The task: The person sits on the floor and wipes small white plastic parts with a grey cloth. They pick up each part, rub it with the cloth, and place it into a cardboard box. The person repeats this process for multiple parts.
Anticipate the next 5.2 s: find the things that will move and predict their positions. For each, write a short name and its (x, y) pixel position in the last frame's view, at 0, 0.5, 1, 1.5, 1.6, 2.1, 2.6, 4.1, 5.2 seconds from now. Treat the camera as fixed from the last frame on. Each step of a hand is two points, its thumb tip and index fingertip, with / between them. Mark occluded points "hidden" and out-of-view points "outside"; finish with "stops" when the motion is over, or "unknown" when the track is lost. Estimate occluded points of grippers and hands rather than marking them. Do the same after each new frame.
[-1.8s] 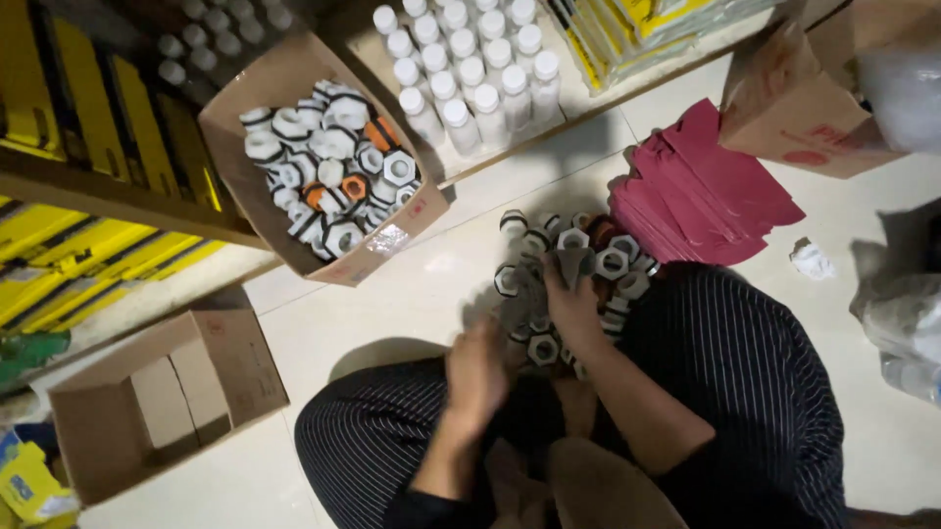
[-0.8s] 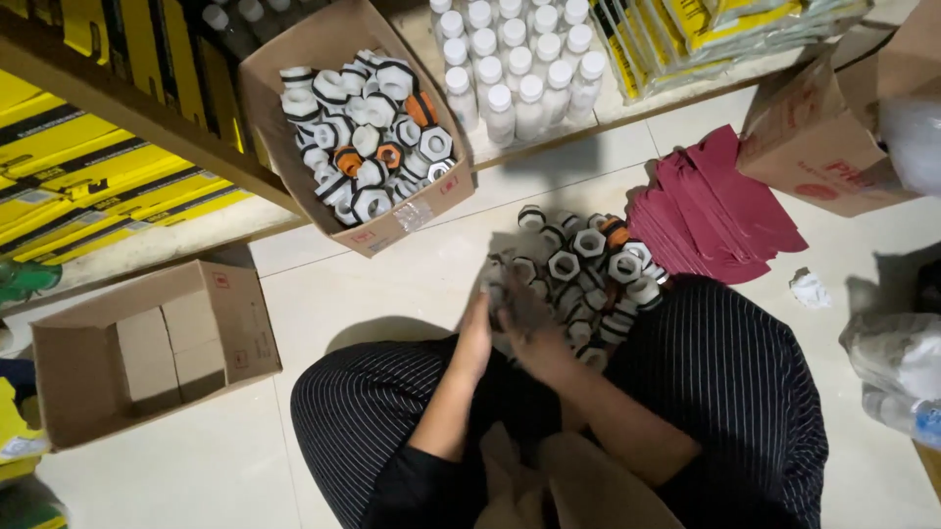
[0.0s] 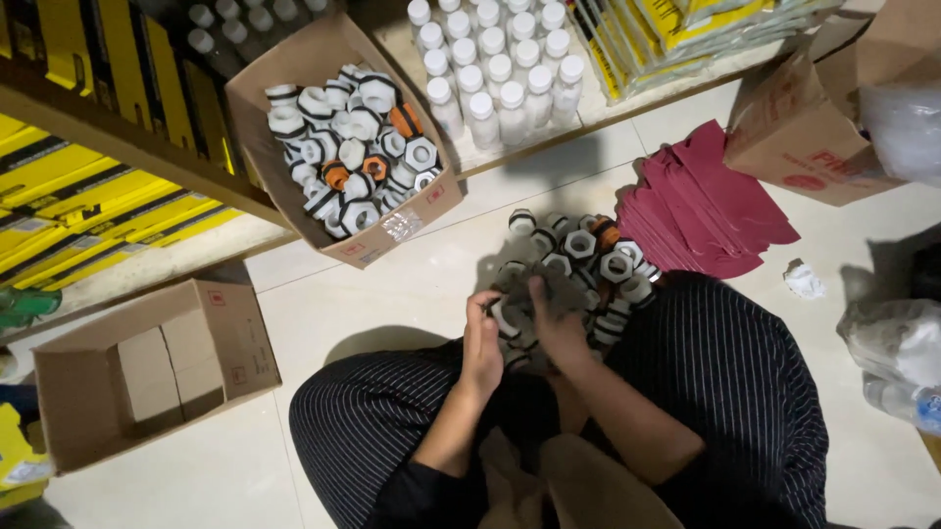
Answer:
grey cloth: (547, 294) (515, 312) (521, 308) (537, 297) (536, 300) (529, 295) (535, 295) (569, 257) (524, 290)
left hand: (478, 313)/(496, 293) (484, 304)/(503, 289) (493, 300)/(495, 308) (503, 302)/(497, 308) (506, 305)/(493, 309) (516, 320)/(507, 320) (501, 308)/(498, 314) (495, 304)/(493, 301) (523, 315)/(512, 312)
right hand: (525, 266)/(553, 279) (492, 303)/(505, 290) (502, 292)/(514, 277) (511, 271)/(549, 283) (506, 276)/(550, 277) (506, 272)/(518, 298) (506, 281)/(515, 299) (594, 235)/(561, 249) (498, 271)/(536, 262)

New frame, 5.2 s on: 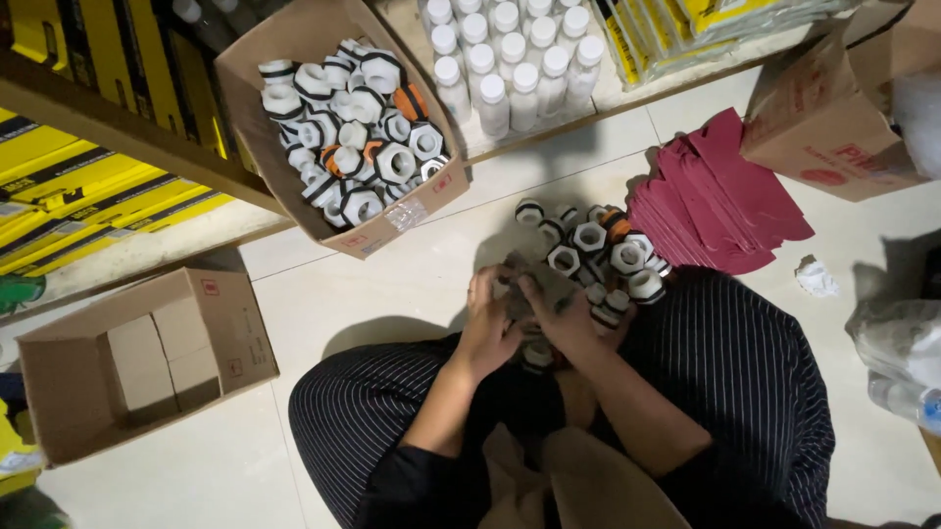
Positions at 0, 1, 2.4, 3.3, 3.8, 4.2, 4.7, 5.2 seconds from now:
grey cloth: (535, 288) (539, 288) (576, 278) (508, 329) (541, 304) (540, 289) (537, 295) (642, 259)
large white plastic fitting with black ring: (504, 287) (509, 292) (526, 299) (496, 308) (508, 285) (503, 280) (500, 282) (406, 214)
left hand: (533, 314)/(522, 310) (518, 321)/(513, 321) (502, 285)/(507, 298) (484, 261)/(490, 269) (522, 300)/(521, 279) (519, 296)/(485, 283) (503, 297)/(499, 297) (458, 236)/(418, 224)
right hand: (510, 269)/(546, 258) (510, 279)/(524, 265) (530, 263)/(537, 261) (497, 335)/(494, 281) (524, 291)/(521, 280) (528, 287)/(539, 266) (520, 287)/(514, 275) (613, 262)/(625, 226)

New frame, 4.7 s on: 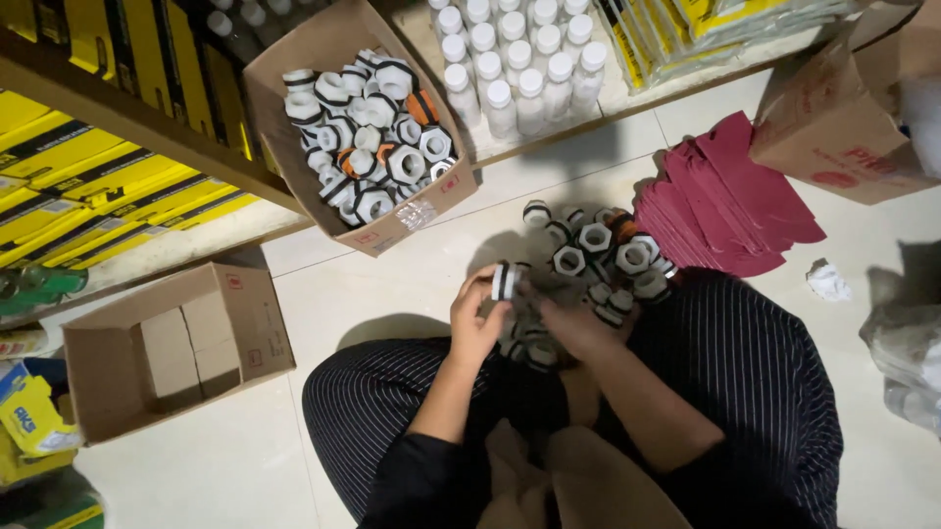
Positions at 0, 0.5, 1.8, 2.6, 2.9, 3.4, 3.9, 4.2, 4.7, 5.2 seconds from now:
grey cloth: (538, 294) (643, 262) (517, 325) (548, 302) (563, 287) (551, 302) (542, 301) (532, 313) (546, 305) (533, 298)
large white plastic fitting with black ring: (504, 282) (405, 214) (371, 169) stops
small white plastic fitting with black ring: hidden hidden (490, 300) (511, 311) (491, 289) (521, 279) (510, 280) (500, 274) (504, 278) (497, 281)
left hand: (506, 296)/(501, 295) (460, 233)/(422, 220) (480, 262)/(485, 283) (497, 295)/(518, 296) (463, 275)/(501, 271) (519, 277)/(523, 258) (508, 294)/(506, 298) (499, 283)/(503, 287) (507, 289)/(507, 276) (510, 293)/(501, 278)
right hand: (522, 286)/(516, 275) (614, 265)/(627, 230) (494, 332)/(495, 286) (525, 300)/(532, 290) (548, 276)/(549, 277) (530, 272)/(545, 278) (519, 287)/(524, 265) (512, 302)/(518, 287) (520, 289)/(533, 283) (539, 278)/(535, 273)

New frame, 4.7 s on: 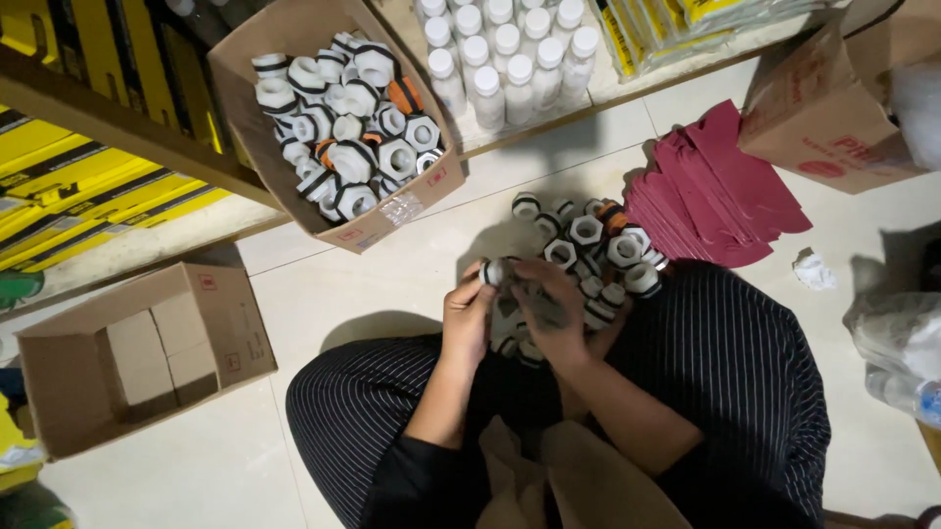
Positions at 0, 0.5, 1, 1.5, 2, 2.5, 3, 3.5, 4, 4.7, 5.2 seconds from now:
grey cloth: (538, 301) (523, 291) (595, 241) (576, 252) (560, 275) (522, 297) (520, 295) (507, 310) (512, 315) (521, 311) (521, 277)
white plastic fitting with black ring: hidden hidden hidden (502, 277) (509, 280) (488, 264) (495, 268) (480, 281) (482, 293) (492, 287) (419, 255)
left hand: (495, 283)/(495, 269) (500, 290)/(491, 274) (494, 269)/(492, 250) (510, 282)/(498, 277) (513, 295)/(497, 299) (486, 273)/(489, 276) (488, 276)/(487, 267) (458, 261)/(484, 252) (493, 288)/(502, 278) (477, 259)/(481, 260) (440, 254)/(404, 243)
right hand: (511, 285)/(524, 279) (528, 271)/(524, 265) (604, 231)/(584, 225) (570, 247)/(565, 250) (538, 266)/(553, 280) (500, 283)/(506, 266) (516, 279)/(500, 284) (508, 302)/(500, 277) (500, 297)/(503, 293) (496, 299)/(523, 278) (518, 269)/(528, 274)

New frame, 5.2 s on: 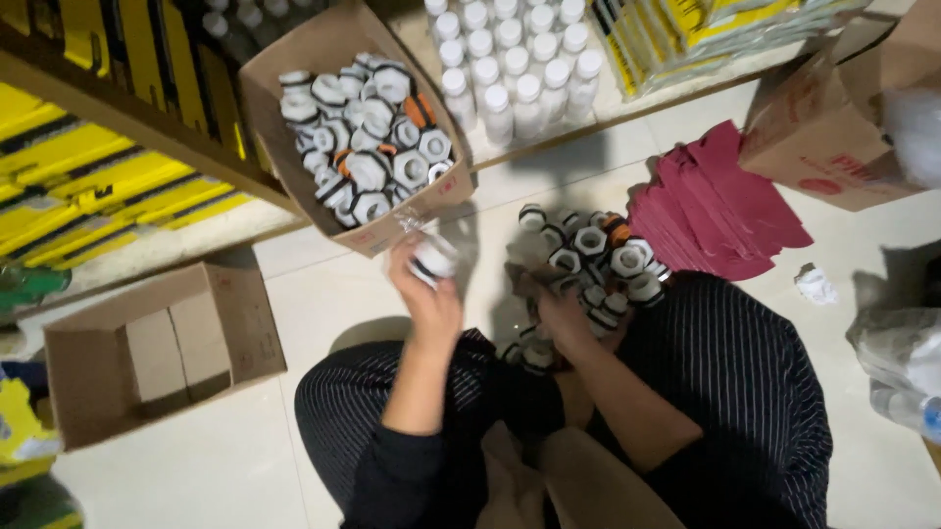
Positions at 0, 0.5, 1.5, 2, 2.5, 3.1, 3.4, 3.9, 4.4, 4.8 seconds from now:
grey cloth: (529, 285) (576, 260) (505, 337) (531, 313) (542, 300) (520, 310) (523, 322) (539, 307) (523, 307) (582, 261)
white plastic fitting with black ring: (431, 262) (360, 46) stops
white plastic fitting with black ring: hidden hidden (490, 307) (497, 307) (502, 284) (489, 300) (489, 304) (499, 300) (501, 302) (347, 206)
left hand: (453, 259)/(419, 247) (516, 353)/(508, 342) (471, 278)/(489, 287) (514, 295)/(505, 295) (514, 292)/(503, 257) (468, 285)/(491, 272) (495, 305)/(492, 281) (521, 308)/(504, 278) (490, 300)/(506, 285) (359, 221)/(335, 186)
right hand: (526, 277)/(536, 283) (566, 252)/(552, 272) (502, 337)/(496, 304) (527, 296)/(521, 306) (512, 286)/(545, 275) (509, 338)/(503, 291) (512, 306)/(510, 317) (532, 291)/(537, 302) (519, 270)/(552, 293) (595, 247)/(598, 275)

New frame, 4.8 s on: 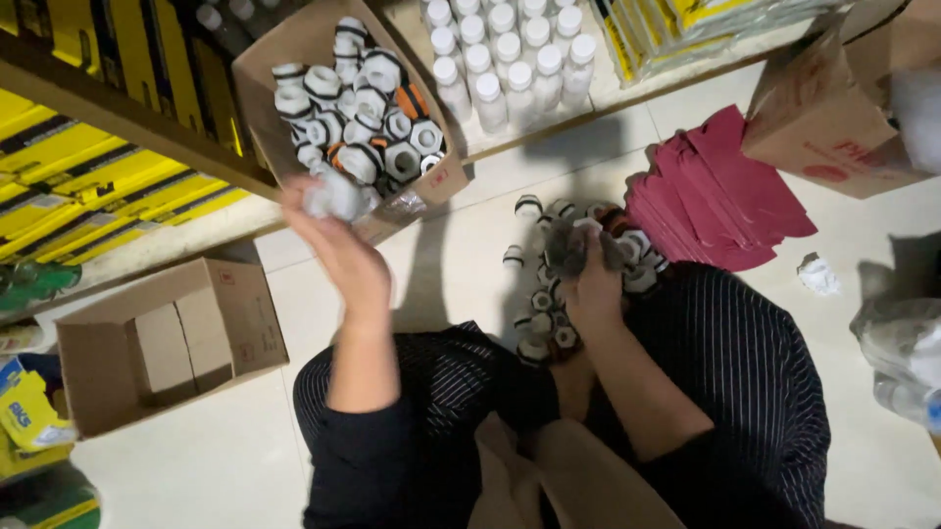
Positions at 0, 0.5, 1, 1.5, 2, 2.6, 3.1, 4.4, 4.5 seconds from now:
grey cloth: (576, 247) (601, 244) (532, 284) (493, 328) (500, 323) (504, 315) (524, 308) (561, 262) (584, 249)
small white plastic fitting with black ring: (513, 257) (520, 249) (485, 290) (477, 303) (473, 305) (478, 288) (498, 285) (315, 176) hidden
left hand: (343, 210)/(321, 175) (513, 278)/(531, 246) (471, 272)/(489, 288) (467, 292)/(481, 298) (436, 308)/(483, 301) (488, 276)/(500, 277) (483, 282)/(497, 274) (361, 201)/(293, 183) (374, 172)/(289, 128)
right hand: (589, 233)/(594, 261) (583, 222)/(585, 226) (510, 280)/(510, 254) (487, 333)/(478, 295) (500, 316)/(503, 316) (482, 310)/(493, 257) (502, 303)/(507, 269) (550, 244)/(587, 244) (582, 254)/(593, 222)

